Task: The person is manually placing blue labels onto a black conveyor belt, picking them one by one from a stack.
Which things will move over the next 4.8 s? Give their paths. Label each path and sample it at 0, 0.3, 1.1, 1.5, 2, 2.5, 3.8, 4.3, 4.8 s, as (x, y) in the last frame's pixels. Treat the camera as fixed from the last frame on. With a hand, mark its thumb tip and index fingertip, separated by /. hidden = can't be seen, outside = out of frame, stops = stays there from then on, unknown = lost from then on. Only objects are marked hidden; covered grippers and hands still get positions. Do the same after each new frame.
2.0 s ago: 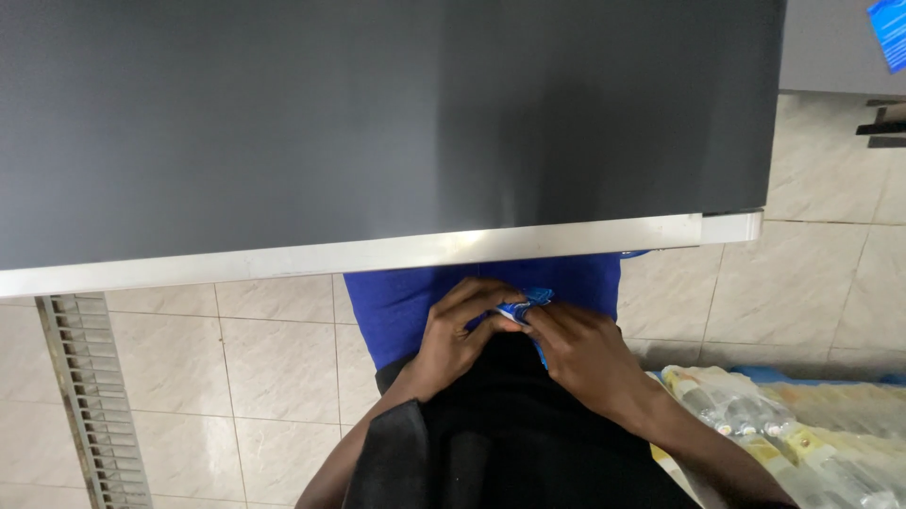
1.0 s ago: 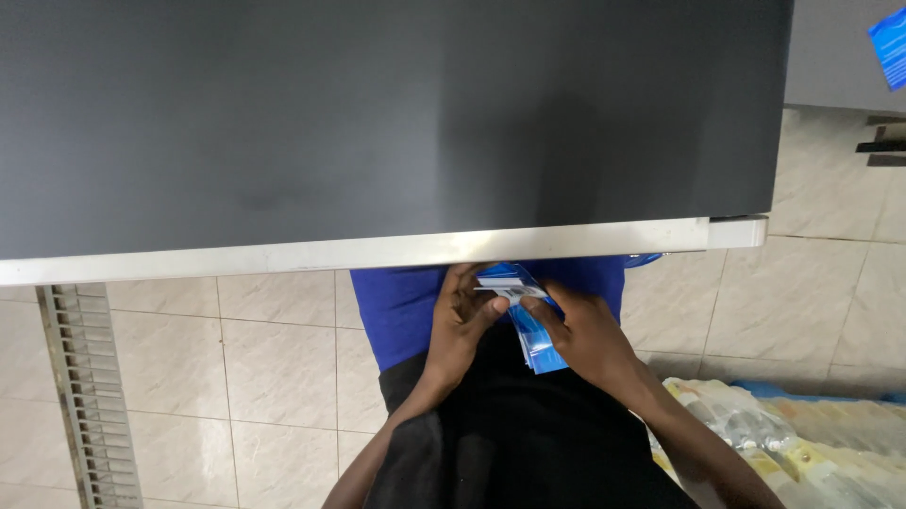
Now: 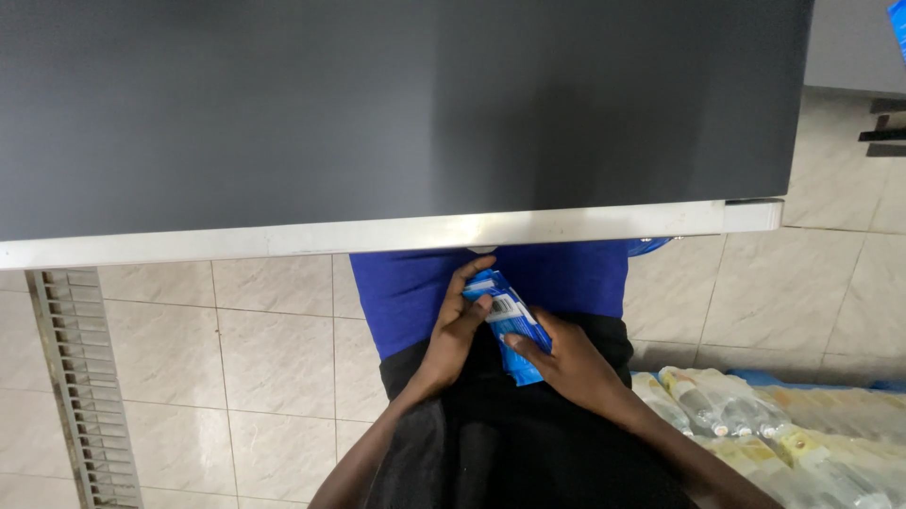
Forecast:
stack of blue labels: (510, 325) (507, 325) (502, 319) (497, 340) (490, 343) (492, 381) (501, 384) (508, 331) (465, 337)
left hand: (488, 296)/(489, 256) (483, 296)/(490, 260) (451, 301)/(522, 289) (476, 251)/(471, 301) (523, 268)/(512, 320) (507, 319)/(572, 317) (480, 358)/(525, 311) (383, 340)/(488, 340) (458, 319)/(476, 304)
right hand: (507, 339)/(506, 321) (511, 332)/(516, 341) (500, 342)/(520, 352) (489, 343)/(504, 348) (493, 374)/(490, 367) (510, 383)/(501, 384) (539, 382)/(515, 347) (515, 338)/(515, 342) (521, 339)/(520, 294)

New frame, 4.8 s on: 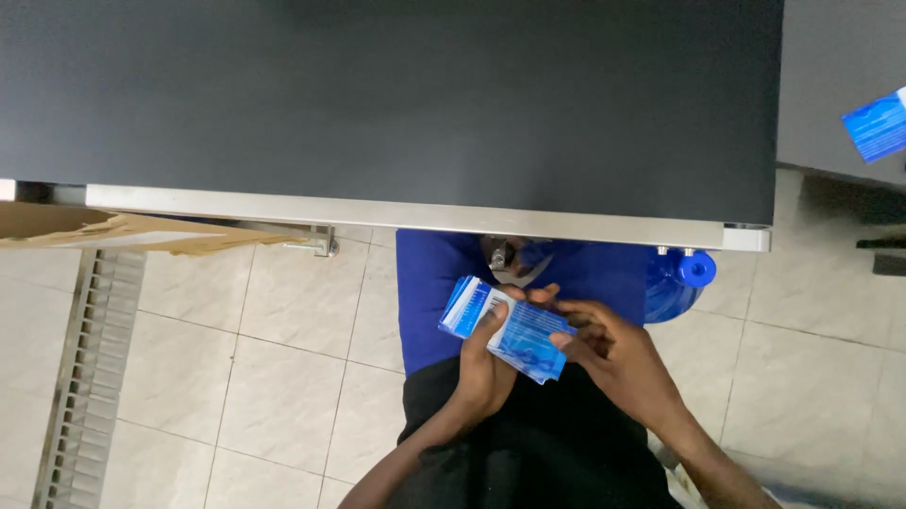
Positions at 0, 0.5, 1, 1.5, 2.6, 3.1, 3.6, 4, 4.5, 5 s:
stack of blue labels: (505, 329) (503, 331) (522, 322) (504, 302) (495, 301) (497, 296) (499, 308) (509, 303) (517, 269) (507, 272)
blue barcode label: hidden (565, 318) (671, 150) (585, 245) outside outside outside outside outside hidden
blue barcode label: hidden hidden hidden (521, 237) (546, 242) (577, 161) outside outside outside outside
left hand: (504, 305)/(520, 297) (508, 308)/(519, 268) (528, 302)/(542, 266) (512, 267)/(520, 242) (499, 261)/(493, 241) (502, 260)/(507, 235) (504, 282)/(512, 254) (515, 281)/(525, 248) (522, 240)/(521, 182) (493, 245)/(497, 194)
right hand: (554, 337)/(554, 306) (622, 300)/(615, 277) (737, 70)/(716, 64) (638, 198)/(615, 179) outside (646, 148)/(642, 142) outside outside (570, 267)/(564, 203) (578, 240)/(562, 203)

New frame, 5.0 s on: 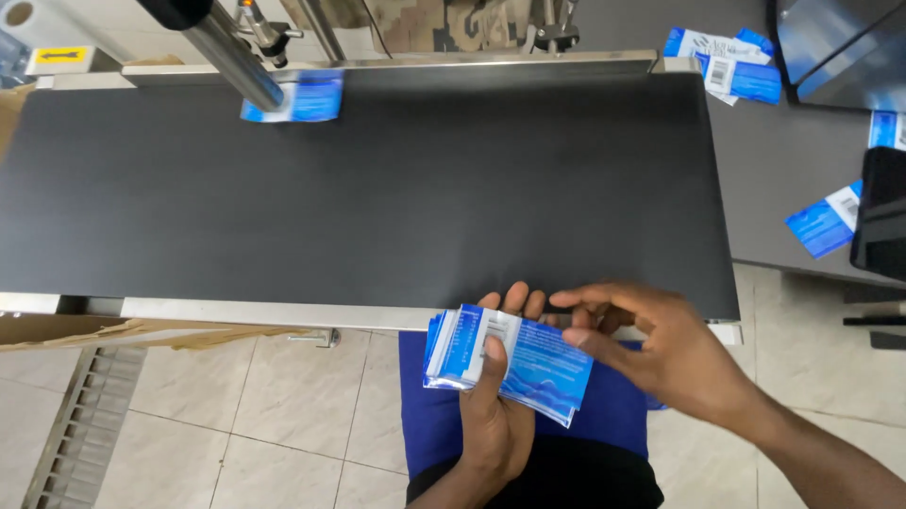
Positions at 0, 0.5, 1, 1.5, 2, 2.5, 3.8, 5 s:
stack of blue labels: (505, 366) (506, 370) (505, 379) (511, 375) (528, 397) (546, 375) (541, 403) (533, 410)
blue barcode label: (524, 361) (596, 247) (660, 91) (549, 103) (549, 103) (549, 103) hidden hidden
left hand: (492, 343)/(494, 294) (517, 342)/(503, 296) (502, 348)/(509, 311) (494, 343)/(517, 312) (532, 410)/(517, 307) (519, 368)/(521, 349) (514, 416)/(525, 381) (517, 427)/(522, 383)
right hand: (567, 336)/(551, 301) (633, 204)/(615, 196) (695, 58)/(687, 55) (589, 275)/(581, 247) (557, 438)/(530, 338) (542, 426)/(543, 313) (553, 435)/(533, 364) (593, 404)/(571, 395)

